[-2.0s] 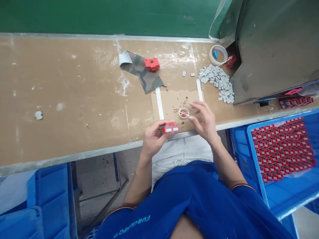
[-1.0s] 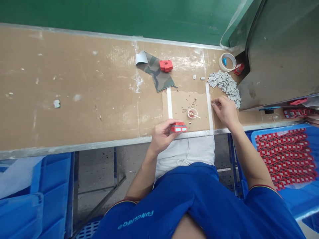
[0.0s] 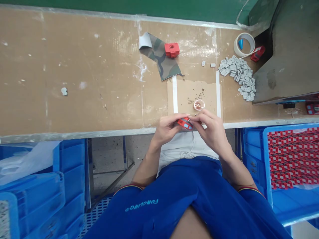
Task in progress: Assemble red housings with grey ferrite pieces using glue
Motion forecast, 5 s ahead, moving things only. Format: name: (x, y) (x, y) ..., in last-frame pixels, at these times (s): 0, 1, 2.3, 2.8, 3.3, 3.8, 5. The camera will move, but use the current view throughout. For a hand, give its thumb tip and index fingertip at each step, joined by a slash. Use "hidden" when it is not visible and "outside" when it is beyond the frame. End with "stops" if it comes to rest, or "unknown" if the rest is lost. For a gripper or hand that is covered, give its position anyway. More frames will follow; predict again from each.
red plastic housing: (184, 123) (185, 126) (182, 122) (182, 120) (180, 120) (181, 119) (177, 122)
left hand: (186, 126)/(190, 116) (188, 129)/(189, 118) (188, 129)/(188, 114) (187, 129)/(187, 116) (180, 129)/(183, 114) (185, 129)/(185, 115) (169, 129)/(180, 115)
right hand: (191, 121)/(189, 125) (192, 125)/(191, 132) (188, 125)/(185, 126) (188, 124)/(188, 130) (186, 126)/(183, 128) (187, 124)/(186, 128) (182, 130)/(180, 124)

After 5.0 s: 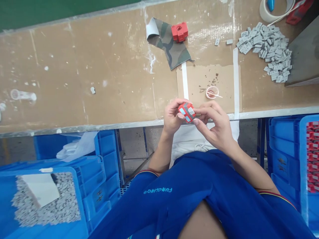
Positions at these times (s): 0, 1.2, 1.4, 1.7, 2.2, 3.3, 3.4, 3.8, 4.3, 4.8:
red plastic housing: (187, 112) (278, 132) outside hidden hidden hidden hidden hidden hidden hidden
red plastic housing: (179, 32) (186, 30) (185, 28) (169, 53) (186, 96) (178, 101) (175, 99) (176, 104) (192, 110) (192, 109)
thin glue applicator stick: (215, 94) (215, 94) (215, 94) (215, 94) (215, 94) (219, 89) (220, 89) (219, 90) (204, 106) (201, 106)
left hand: (179, 118)/(191, 105) (195, 48)/(191, 27) (191, 37)/(190, 30) (174, 52)/(168, 36) (186, 106)/(182, 86) (187, 113)/(177, 96) (178, 109)/(178, 94) (175, 108)/(182, 97) (201, 115)/(197, 105) (200, 114)/(197, 106)
right hand: (193, 119)/(191, 113) (286, 140)/(284, 149) outside outside (310, 114)/(304, 108) (227, 85)/(228, 88) (230, 85)/(230, 89) (230, 85)/(231, 91) (208, 108)/(210, 110) (204, 108)/(205, 110)

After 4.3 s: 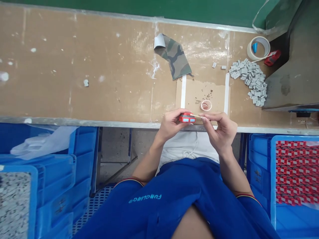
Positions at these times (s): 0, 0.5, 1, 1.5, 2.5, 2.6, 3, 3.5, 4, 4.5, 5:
thin glue applicator stick: (198, 117) (196, 117) (209, 107) stops
small grey ferrite piece: hidden hidden hidden (250, 94) (241, 105) (240, 108) (217, 120) (204, 123) (192, 123) (191, 122) hidden
left hand: (194, 124)/(191, 115) (193, 124)/(192, 116) (190, 122)/(191, 111) (188, 123)/(188, 110) (187, 123)/(189, 111) (186, 124)/(189, 111) (183, 127)/(188, 114) (187, 128)/(190, 115) (187, 128)/(190, 116) (189, 128)/(191, 116) (188, 125)/(191, 117)
right hand: (202, 119)/(203, 121) (198, 118)/(198, 120) (210, 107)/(209, 109) (251, 97)/(245, 93) (239, 104)/(237, 101) (238, 108)/(235, 102) (217, 120)/(215, 118) (203, 123)/(199, 119) (190, 124)/(190, 121) (193, 123)/(191, 128) (194, 124)/(187, 125)

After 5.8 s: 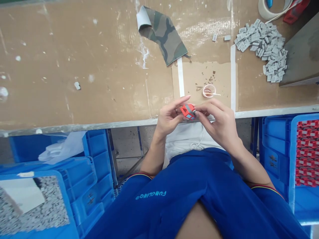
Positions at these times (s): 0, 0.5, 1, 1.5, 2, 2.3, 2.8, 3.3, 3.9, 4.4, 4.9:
red plastic housing: (188, 112) (186, 109) (189, 110) (189, 109) (184, 113) (196, 118) (213, 133) (284, 177) outside hidden hidden
left hand: (190, 117)/(190, 97) (191, 119)/(193, 103) (192, 120)/(193, 103) (191, 120)/(193, 106) (180, 120)/(183, 106) (191, 124)/(191, 110) (210, 141)/(208, 127) (262, 180)/(296, 164) (275, 109)/(265, 97) (285, 105)/(261, 99) (295, 94)/(271, 91)
right hand: (197, 112)/(193, 112) (193, 113)/(191, 116) (196, 116)/(193, 117) (195, 116)/(196, 121) (187, 121)/(189, 111) (193, 124)/(198, 113) (213, 139)/(216, 130) (298, 191)/(278, 195) outside outside outside

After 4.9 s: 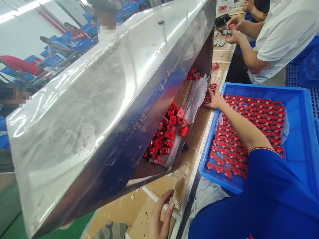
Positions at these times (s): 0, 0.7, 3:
left hand: (170, 203)/(171, 194) outside/(174, 224) (143, 232)/(145, 225)
right hand: (201, 105)/(210, 89) (182, 138)/(177, 114) unknown

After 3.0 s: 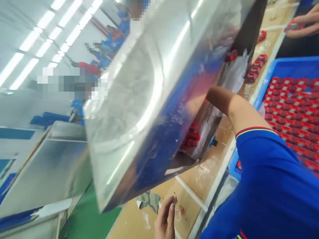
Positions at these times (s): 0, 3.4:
left hand: (173, 205)/(174, 199) (206, 229)/(206, 225)

